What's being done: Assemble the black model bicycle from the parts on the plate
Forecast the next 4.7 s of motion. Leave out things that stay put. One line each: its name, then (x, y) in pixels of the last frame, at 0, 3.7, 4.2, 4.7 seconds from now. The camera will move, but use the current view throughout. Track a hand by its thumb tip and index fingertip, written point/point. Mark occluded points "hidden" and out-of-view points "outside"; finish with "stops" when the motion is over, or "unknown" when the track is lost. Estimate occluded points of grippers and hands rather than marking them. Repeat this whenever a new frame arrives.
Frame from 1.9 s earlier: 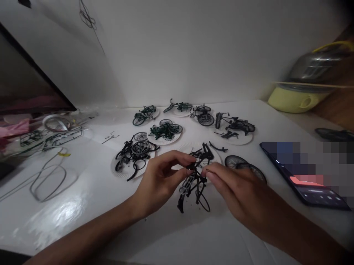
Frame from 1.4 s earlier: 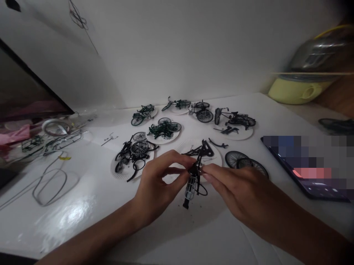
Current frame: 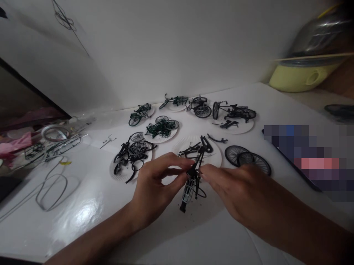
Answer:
black model bicycle frame: (192, 182) (176, 194) (181, 242) (174, 195)
small black screwdriver: hidden (204, 191) (214, 253) (196, 182)
left hand: (187, 173)/(195, 166) outside unknown
right hand: (229, 186)/(213, 193) (193, 193)/(189, 189) (179, 225)/(203, 253) (183, 185)/(191, 189)

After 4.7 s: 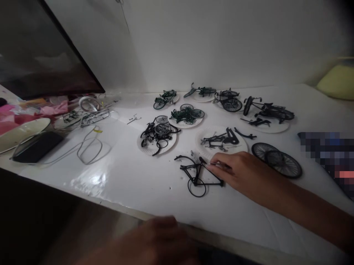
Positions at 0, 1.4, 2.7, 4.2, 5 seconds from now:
black model bicycle frame: (198, 174) (206, 174) (206, 175) (203, 171) (205, 171)
small black screwdriver: (222, 166) (235, 168) (232, 170) hidden (249, 152)
right hand: (209, 166)/(215, 172) (215, 166)/(214, 167) (216, 169)/(228, 172) (221, 172)/(219, 183) (235, 150)/(246, 159)

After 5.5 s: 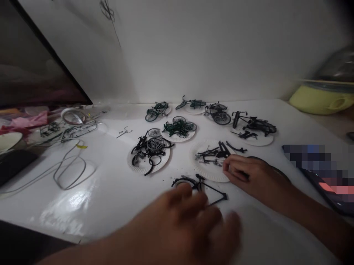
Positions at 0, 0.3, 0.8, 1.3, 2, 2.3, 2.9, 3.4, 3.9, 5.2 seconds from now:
small black screwdriver: (239, 173) (243, 168) (254, 158) (249, 159) (239, 169) (234, 171) (248, 164) (258, 162) (250, 163) (248, 164)
left hand: (218, 215)/(216, 206) (213, 163)/(212, 164) (215, 158)/(223, 154) (184, 160)/(183, 158) (182, 161)/(181, 163) (182, 161)/(182, 162) (183, 163)/(182, 164) (182, 168)/(174, 169) (182, 192)/(180, 193) (184, 162)/(187, 160)
right hand: (225, 171)/(233, 178) (232, 165)/(234, 166) (241, 154)/(234, 153) (236, 154)/(229, 150) (229, 165)/(225, 166) (227, 165)/(222, 169) (231, 161)/(229, 160) (241, 155)/(241, 153) (235, 160)/(233, 159) (233, 160)/(228, 155)

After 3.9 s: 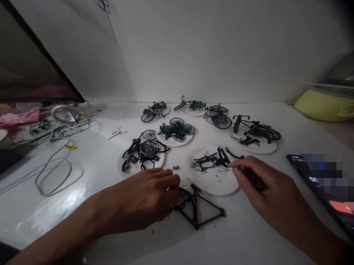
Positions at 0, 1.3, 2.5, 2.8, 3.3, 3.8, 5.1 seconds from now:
small black screwdriver: (252, 177) (250, 176) (242, 202) (208, 219) (202, 218) (205, 220) (239, 160)
small round chainring gear: hidden hidden (213, 206) (192, 229) (188, 230) (186, 228) (196, 233)
left hand: (173, 207)/(171, 207) (178, 170)/(181, 167) (192, 189)/(195, 191) (165, 163)/(169, 163) (172, 172)/(175, 172) (172, 174)/(176, 175) (182, 207)/(186, 198)
right hand: (234, 171)/(232, 169) (232, 171)/(227, 165) (211, 211)/(208, 202) (200, 231)/(190, 237) (196, 233)/(191, 237) (203, 233)/(191, 239) (230, 163)/(226, 159)

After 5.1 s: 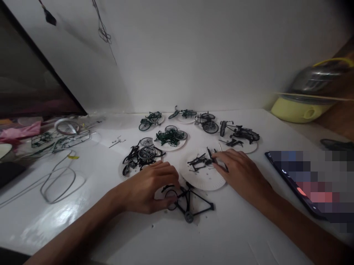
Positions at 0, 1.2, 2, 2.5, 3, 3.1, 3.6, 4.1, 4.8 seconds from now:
small black screwdriver: (224, 158) (237, 165) (234, 183) (219, 201) (203, 195) (202, 193) (202, 190) (211, 182) (205, 195)
black chain guard: (211, 155) (213, 165) (200, 188) (187, 211) (188, 213) (187, 212) (187, 206) (198, 197) (191, 211)
left hand: (176, 199)/(180, 192) (195, 238)/(186, 228) (184, 206)/(185, 188) (187, 212)/(186, 201) (179, 207)/(181, 201) (180, 207)/(182, 202) (176, 207)/(171, 192) (174, 203)/(167, 202) (171, 207)/(164, 194)
right hand: (217, 162)/(213, 159) (223, 164)/(221, 162) (211, 185)/(212, 186) (195, 204)/(195, 206) (193, 217)/(187, 211) (193, 215)/(188, 212) (194, 211)/(189, 204) (200, 200)/(195, 193) (197, 216)/(189, 211)

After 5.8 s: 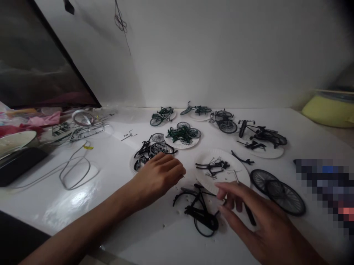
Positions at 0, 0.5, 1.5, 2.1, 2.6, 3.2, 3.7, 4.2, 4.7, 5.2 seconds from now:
small black screwdriver: (247, 206) (300, 183) (301, 162) (292, 171) (290, 164) (282, 170) (239, 173) (255, 172) (260, 170) (259, 169)
tiny black pedal piece: hidden hidden hidden hidden hidden hidden (226, 166) (235, 166) (234, 170) (234, 170)
left hand: (184, 176)/(184, 176) (184, 177)/(189, 178) (182, 168)/(185, 168) (171, 160)/(176, 156) (168, 159)/(174, 155) (176, 166)/(182, 164) (179, 170)/(185, 169) (176, 168)/(181, 166) (174, 166)/(180, 164) (174, 165)/(179, 164)
right hand: (222, 208)/(216, 190) (273, 170)/(257, 162) (282, 155)/(265, 146) (272, 160)/(275, 177) (268, 154)/(266, 163) (262, 163)/(253, 159) (234, 169)/(223, 166) (241, 168)/(235, 165) (241, 169)/(239, 164) (239, 170)/(239, 166)

